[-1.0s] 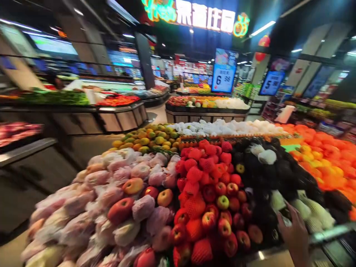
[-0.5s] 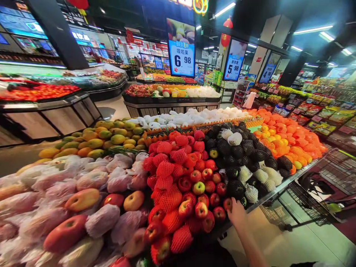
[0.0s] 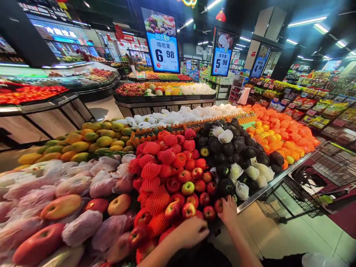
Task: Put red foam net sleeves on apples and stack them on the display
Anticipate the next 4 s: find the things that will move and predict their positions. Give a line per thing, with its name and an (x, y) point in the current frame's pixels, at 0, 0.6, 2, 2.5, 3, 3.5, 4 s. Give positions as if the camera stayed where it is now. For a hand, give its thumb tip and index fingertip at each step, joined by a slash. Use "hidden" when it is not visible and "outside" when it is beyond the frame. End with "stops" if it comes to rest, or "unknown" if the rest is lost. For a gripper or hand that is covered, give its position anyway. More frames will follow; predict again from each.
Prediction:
left hand: (209, 222)/(209, 223) (213, 190)/(219, 178) (204, 201)/(208, 195) (203, 199)/(205, 195) (202, 198)/(204, 195) (201, 199)/(204, 192) (204, 193)/(202, 189)
right hand: (222, 213)/(222, 200) (230, 192)/(229, 180) (224, 207)/(217, 195) (217, 197)/(211, 192) (212, 190)/(209, 188) (209, 181)/(206, 178) (208, 183)/(205, 175)

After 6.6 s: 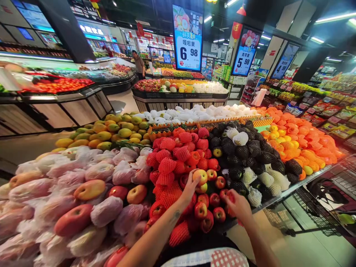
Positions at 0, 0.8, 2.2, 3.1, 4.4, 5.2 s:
red foam net sleeve: (231, 197) (225, 207) hidden hidden hidden hidden
dark red apple: hidden hidden (218, 205) (240, 224) (199, 216) (161, 200)
right hand: (225, 198)/(226, 198) (220, 205)/(223, 206) (214, 210)/(217, 196) (237, 230)/(239, 214) (215, 205)/(212, 203) (207, 207)/(200, 197)

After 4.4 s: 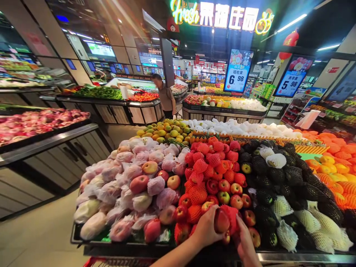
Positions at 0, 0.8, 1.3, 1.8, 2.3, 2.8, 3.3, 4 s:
dark red apple: (221, 221) (195, 191) (202, 191) hidden hidden hidden hidden hidden
yellow apple: hidden hidden (240, 207) (253, 216) (269, 229) (240, 213) (232, 222) (233, 224)
red foam net sleeve: (230, 220) (223, 218) (233, 214) (244, 224) (258, 235) (135, 207) outside outside
left hand: (223, 233)/(220, 208) (201, 199)/(193, 183) (204, 195)/(196, 184) (226, 220)/(231, 206) (231, 218)/(234, 209) (127, 216)/(127, 211) unknown
right hand: (238, 217)/(235, 215) (228, 218)/(223, 205) (229, 210)/(235, 206) unknown

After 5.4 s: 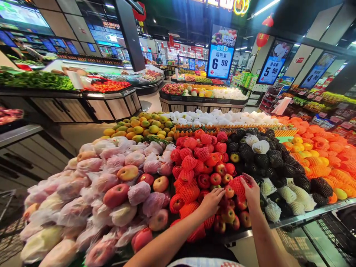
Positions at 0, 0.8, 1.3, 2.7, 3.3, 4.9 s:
yellow-green apple: hidden (192, 229) (190, 231) (209, 234) (196, 231) (192, 228)
red foam net sleeve: hidden (192, 229) (189, 231) hidden (148, 259) hidden
yellow-orange apple: (178, 233) (178, 233) (178, 233) (183, 231) (167, 230) (171, 237)
red foam net sleeve: (177, 231) (177, 231) (177, 231) (184, 230) (166, 231) hidden
right hand: (242, 178)/(242, 174) (196, 236)/(195, 223) (199, 237)/(187, 237) (213, 234)/(205, 227) (194, 245)/(194, 221) (174, 233)/(166, 237)

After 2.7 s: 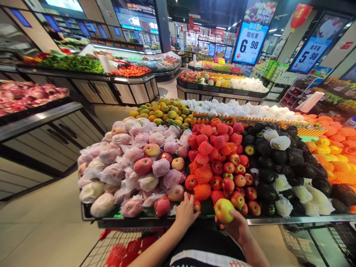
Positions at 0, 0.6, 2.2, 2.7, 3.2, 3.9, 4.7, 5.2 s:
yellow-green apple: (224, 211) (210, 207) (205, 205) (205, 206) stops
yellow-orange apple: (196, 206) (184, 202) (186, 209) (185, 207) (193, 208) (190, 208) stops
red foam net sleeve: (196, 205) (183, 203) hidden hidden hidden hidden hidden hidden
red-yellow apple: (217, 197) (217, 197) (217, 197) (217, 197) (217, 197) (214, 197) (208, 197) (214, 192)
red foam net sleeve: (217, 197) (217, 197) (217, 197) (217, 197) (217, 197) (210, 194) (200, 191) (166, 218)
left hand: (196, 213)/(192, 196) (180, 196)/(184, 200) unknown
right hand: (227, 211)/(220, 205) (208, 217)/(209, 199) (190, 206)/(183, 207) (190, 218)/(181, 204) (205, 218)/(207, 202) (217, 203)/(211, 197) unknown

